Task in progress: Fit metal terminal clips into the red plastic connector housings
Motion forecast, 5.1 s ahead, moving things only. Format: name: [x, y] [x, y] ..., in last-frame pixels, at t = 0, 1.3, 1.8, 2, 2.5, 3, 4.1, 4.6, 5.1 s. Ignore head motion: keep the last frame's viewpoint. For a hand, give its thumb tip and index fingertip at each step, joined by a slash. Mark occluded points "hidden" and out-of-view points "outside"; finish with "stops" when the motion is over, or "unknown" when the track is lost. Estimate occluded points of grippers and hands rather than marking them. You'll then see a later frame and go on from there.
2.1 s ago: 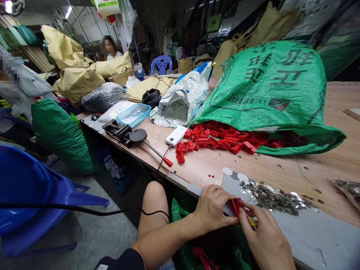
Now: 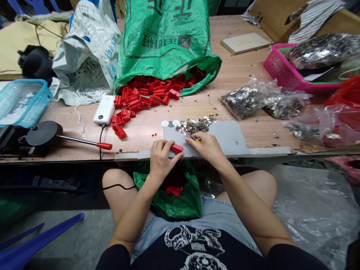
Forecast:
small yellow-handled screwdriver: [196, 140] [197, 147] [197, 147] [192, 151] [194, 150] [196, 148] [188, 151] stops
left hand: [181, 152]/[174, 142] [185, 151]/[182, 149] [180, 153]/[178, 134] [178, 151]/[177, 133] [177, 151]/[177, 134] [182, 153]/[178, 140] [182, 150]/[182, 151] stops
right hand: [186, 138]/[187, 141] [186, 151]/[184, 150] [187, 147]/[186, 147] [184, 149]/[182, 150] [184, 150]/[180, 151] [189, 150]/[186, 145] [189, 155]/[181, 151] [187, 155]/[183, 154] [187, 155]/[184, 154]

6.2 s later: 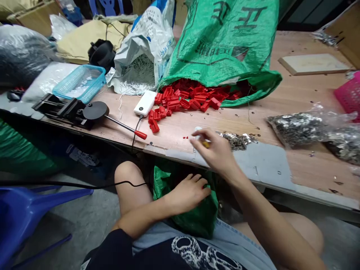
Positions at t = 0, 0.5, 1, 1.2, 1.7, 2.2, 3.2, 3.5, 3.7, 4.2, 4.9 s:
red plastic connector housing: [154, 127] [175, 134] [207, 151] stops
small yellow-handled screwdriver: [204, 142] [185, 130] [236, 136] [250, 136] [274, 142] [272, 148] [217, 146] [216, 147] [216, 147] [229, 147] [218, 158]
left hand: [203, 197]/[206, 192] [204, 184]/[206, 180] [205, 159]/[208, 143] [209, 159]/[212, 140] [208, 157]/[212, 139] [211, 159]/[211, 138] [209, 160]/[207, 136] [209, 159]/[207, 136] [209, 160]/[207, 137] [212, 160]/[207, 142] [210, 156]/[208, 146]
right hand: [189, 139]/[192, 137] [182, 133]/[180, 135] [227, 134]/[221, 132] [242, 133]/[238, 133] [265, 143]/[262, 140] [260, 145]/[256, 143] [211, 146]/[204, 144] [211, 146]/[204, 144] [211, 146]/[203, 144] [223, 150]/[216, 138] [216, 153]/[209, 147]

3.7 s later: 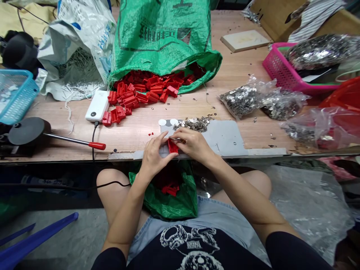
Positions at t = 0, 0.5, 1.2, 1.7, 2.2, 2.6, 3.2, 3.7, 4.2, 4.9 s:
small yellow-handled screwdriver: [179, 139] [189, 137] [182, 150] [177, 147] [182, 149] [179, 146] [189, 134] [194, 137] [191, 143] [199, 138]
left hand: [176, 153]/[168, 132] [179, 153]/[170, 136] [176, 149]/[172, 141] [176, 149]/[171, 141] [176, 150]/[171, 140] [176, 149]/[171, 140] [174, 151]/[168, 137] [175, 151]/[171, 132] [179, 154]/[171, 139] [181, 155]/[176, 138]
right hand: [175, 140]/[168, 139] [184, 141]/[177, 131] [179, 146]/[172, 141] [177, 146]/[172, 144] [181, 146]/[175, 142] [178, 147]/[173, 144] [187, 136]/[186, 134] [185, 136]/[184, 138] [184, 142]/[182, 140] [189, 139]/[188, 139]

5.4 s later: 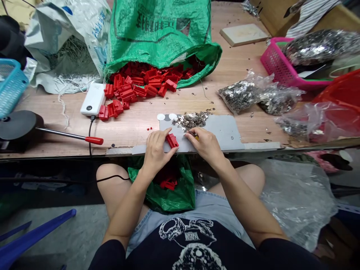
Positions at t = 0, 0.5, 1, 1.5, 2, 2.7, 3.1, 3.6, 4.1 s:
small yellow-handled screwdriver: [195, 136] [196, 133] [196, 136] [186, 131] [185, 131] [189, 141] [190, 143] [182, 145] [189, 141]
left hand: [176, 146]/[173, 129] [176, 146]/[173, 129] [175, 146]/[172, 129] [175, 146]/[172, 129] [178, 145]/[173, 135] [176, 143]/[176, 142] [179, 146]/[176, 139] [175, 147]/[174, 130] [178, 148]/[176, 138]
right hand: [187, 135]/[187, 137] [188, 133]/[185, 133] [186, 133]/[186, 136] [181, 132]/[179, 134] [177, 134]/[178, 138] [178, 143]/[177, 144] [182, 142]/[179, 143] [180, 146]/[175, 147] [185, 143]/[179, 140]

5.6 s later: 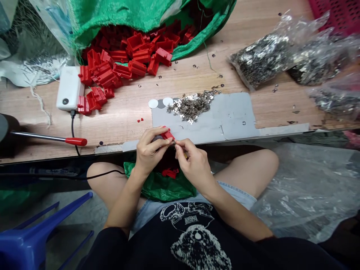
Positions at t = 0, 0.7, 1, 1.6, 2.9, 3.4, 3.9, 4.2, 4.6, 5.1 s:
small yellow-handled screwdriver: [178, 143] [177, 146] [176, 143] [203, 111] [208, 125] [206, 122] [228, 87] [198, 125] [171, 128] [176, 131]
left hand: [171, 142]/[171, 142] [171, 142]/[171, 139] [171, 143]/[171, 139] [169, 144]/[172, 147] [168, 142]/[159, 127] [174, 141]/[166, 130] [173, 143]/[160, 121] [171, 143]/[154, 119] stops
right hand: [176, 147]/[173, 147] [175, 149]/[172, 150] [176, 149]/[174, 147] [192, 113]/[193, 111] [196, 124]/[194, 121] [198, 121]/[196, 119] [222, 89]/[221, 89] [182, 126]/[181, 122] [164, 129]/[161, 130] [170, 132]/[160, 129]

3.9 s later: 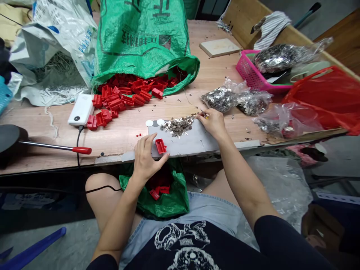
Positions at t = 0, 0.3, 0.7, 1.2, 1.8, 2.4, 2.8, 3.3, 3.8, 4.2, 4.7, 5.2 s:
small yellow-handled screwdriver: [204, 115] [185, 137] [165, 140] [169, 142] [172, 144] [167, 148] [168, 148] [167, 148] [166, 148] [176, 141] [177, 131] [172, 145]
left hand: [167, 153]/[157, 134] [165, 153]/[152, 132] [165, 153]/[152, 133] [165, 153]/[153, 134] [165, 153]/[154, 136] [163, 150]/[158, 140] [162, 149]/[159, 140] [163, 148]/[158, 140] [163, 149]/[158, 141] [160, 150]/[153, 137] [166, 152]/[158, 142] [165, 150]/[165, 149]
right hand: [200, 115]/[199, 116] [174, 138]/[173, 135] [160, 141]/[157, 142] [164, 143]/[157, 141] [165, 143]/[159, 138] [166, 148]/[160, 140] [166, 148]/[158, 142] [164, 148]/[158, 144] [165, 148]/[161, 148] [174, 143]/[170, 137] [168, 134]/[169, 135] [164, 146]/[167, 151]

